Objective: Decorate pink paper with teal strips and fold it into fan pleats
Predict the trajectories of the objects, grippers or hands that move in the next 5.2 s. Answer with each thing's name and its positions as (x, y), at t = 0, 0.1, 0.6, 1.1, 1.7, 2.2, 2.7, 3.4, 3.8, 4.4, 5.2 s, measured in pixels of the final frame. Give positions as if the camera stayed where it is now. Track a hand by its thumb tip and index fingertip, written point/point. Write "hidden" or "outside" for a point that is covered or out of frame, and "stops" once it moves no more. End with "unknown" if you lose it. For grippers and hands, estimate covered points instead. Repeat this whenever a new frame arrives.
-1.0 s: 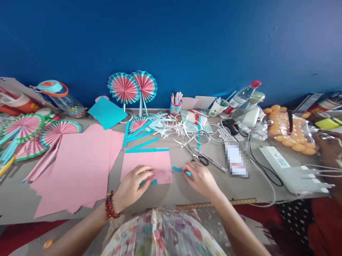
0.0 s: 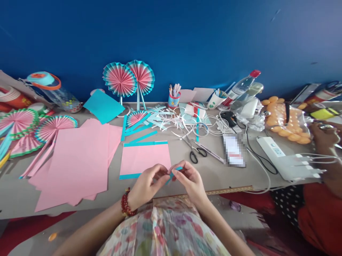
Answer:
short teal paper strip: (173, 174) (171, 182) (171, 175) (169, 174) (165, 172) stops
left hand: (170, 175)/(167, 173) (169, 175)/(167, 170) (161, 174)/(160, 178) (152, 179)/(157, 176) (151, 179)/(157, 176) (151, 179)/(157, 176) (151, 179)/(158, 176) (152, 180)/(158, 176) (151, 179)/(158, 175) (152, 179)/(158, 176) (149, 183)/(158, 177)
right hand: (173, 171)/(174, 172) (170, 176)/(172, 175) (170, 174)/(171, 177) (171, 173)/(169, 171) (166, 172)/(165, 170) (167, 173)/(165, 171) (167, 173)/(165, 171) (169, 171)/(168, 170) (172, 171)/(170, 170) stops

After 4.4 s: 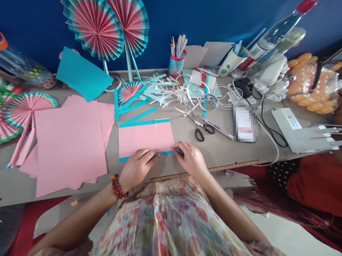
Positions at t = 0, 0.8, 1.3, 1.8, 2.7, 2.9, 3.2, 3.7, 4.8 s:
black-handled scissors: (198, 124) (198, 124) (198, 124) (198, 124) (205, 149) (206, 158) (204, 162) (205, 152) (205, 152)
slim craft knife: (219, 129) (219, 129) (219, 129) (219, 129) (219, 129) (219, 129) (219, 129) (216, 127) (188, 164)
left hand: (155, 161)/(161, 156) (152, 164)/(161, 158) (163, 159)/(166, 154) (178, 155)/(174, 153) (177, 153)/(174, 153) (172, 153)/(172, 156) (170, 152)/(171, 157) (172, 152)/(171, 155) (173, 154)/(177, 154)
right hand: (175, 150)/(174, 151) (177, 150)/(175, 149) (183, 149)/(176, 148) (183, 148)/(177, 147) (216, 157)/(216, 154) (216, 167)/(216, 164) (215, 170)/(215, 165) (219, 135)/(218, 128) (202, 177)/(194, 166)

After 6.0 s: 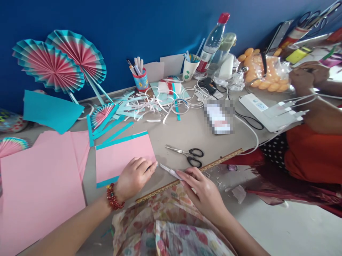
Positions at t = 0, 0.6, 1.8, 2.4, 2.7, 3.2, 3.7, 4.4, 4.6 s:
slim craft knife: (171, 171) (171, 173) (165, 189) (161, 186) (162, 183) (162, 180) (161, 178) (160, 177) (166, 168)
right hand: (186, 181)/(177, 173) (186, 181)/(177, 172) (183, 188)/(173, 177) (179, 186)/(171, 176) (180, 186)/(171, 175) (180, 184)/(172, 176) (181, 183)/(173, 174) (181, 183)/(173, 174) (186, 178)/(179, 168)

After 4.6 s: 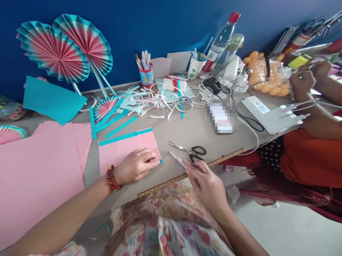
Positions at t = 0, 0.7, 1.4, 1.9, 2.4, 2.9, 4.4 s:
pink sheet with teal borders: (127, 149) (127, 149) (127, 149) (133, 152) (129, 151) (133, 152) (134, 153)
slim craft knife: (179, 160) (188, 132) (201, 120) stops
tiny teal paper offcut: (161, 161) (160, 162) (183, 130) (179, 125) (176, 120) stops
left hand: (151, 165)/(160, 163) (162, 163)/(160, 161) (182, 133)/(188, 123) (116, 150)/(117, 136) (117, 156)/(112, 139) (125, 157)/(122, 137) (122, 151)/(123, 135)
right hand: (189, 174)/(182, 164) (193, 138)/(190, 128) (169, 159)/(161, 154) (161, 134)/(155, 127) (140, 149)/(135, 130) (145, 148)/(136, 131) (151, 138)/(144, 132)

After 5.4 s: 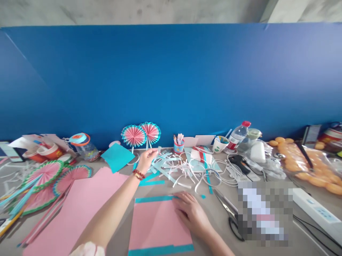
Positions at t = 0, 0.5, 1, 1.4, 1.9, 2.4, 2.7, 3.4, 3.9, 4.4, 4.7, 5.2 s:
pale blue paper strip: (159, 150) (153, 152) (170, 205) (170, 208) (169, 203) (170, 202) (170, 201) (165, 190) (156, 192) (153, 192) stops
long white paper strip: hidden hidden hidden hidden hidden hidden hidden hidden hidden (209, 173) (225, 161) (177, 191)
left hand: (157, 153)/(159, 153) (152, 156)/(152, 154) (163, 209)/(168, 212) (157, 208)/(162, 208) (156, 203)/(158, 203) (156, 202)/(158, 203) (157, 202)/(158, 203) (151, 190)/(153, 190) (143, 188)/(144, 187) (140, 200)/(143, 196) (142, 203)/(146, 200) (153, 202)/(156, 201)
right hand: (179, 209)/(172, 202) (178, 210)/(171, 201) (176, 209)/(176, 210) (184, 206)/(185, 211) (183, 199)/(184, 203) (182, 199)/(183, 203) (183, 198)/(184, 202) (184, 187)/(183, 190) (214, 182)/(211, 180) (210, 181)/(209, 183) (226, 165)/(227, 165) (190, 198)/(190, 200)

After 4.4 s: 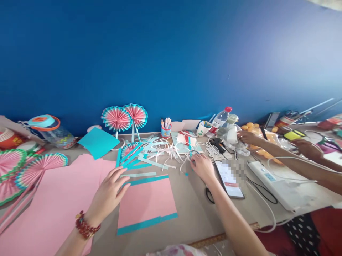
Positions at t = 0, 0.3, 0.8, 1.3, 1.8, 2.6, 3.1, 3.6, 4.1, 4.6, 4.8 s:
long white paper strip: (193, 154) (208, 142) (164, 171) (153, 184) (147, 184) stops
left hand: (127, 182)/(130, 179) (129, 185)/(133, 182) (140, 183)/(143, 182) (145, 185)/(143, 188) (124, 185)/(122, 190) (121, 189)/(122, 191) stops
right hand: (193, 160)/(193, 162) (209, 146)/(209, 145) (177, 176)/(176, 178) (162, 191)/(161, 194) (169, 182)/(172, 186) (174, 178)/(171, 178) (171, 176)/(171, 179) stops

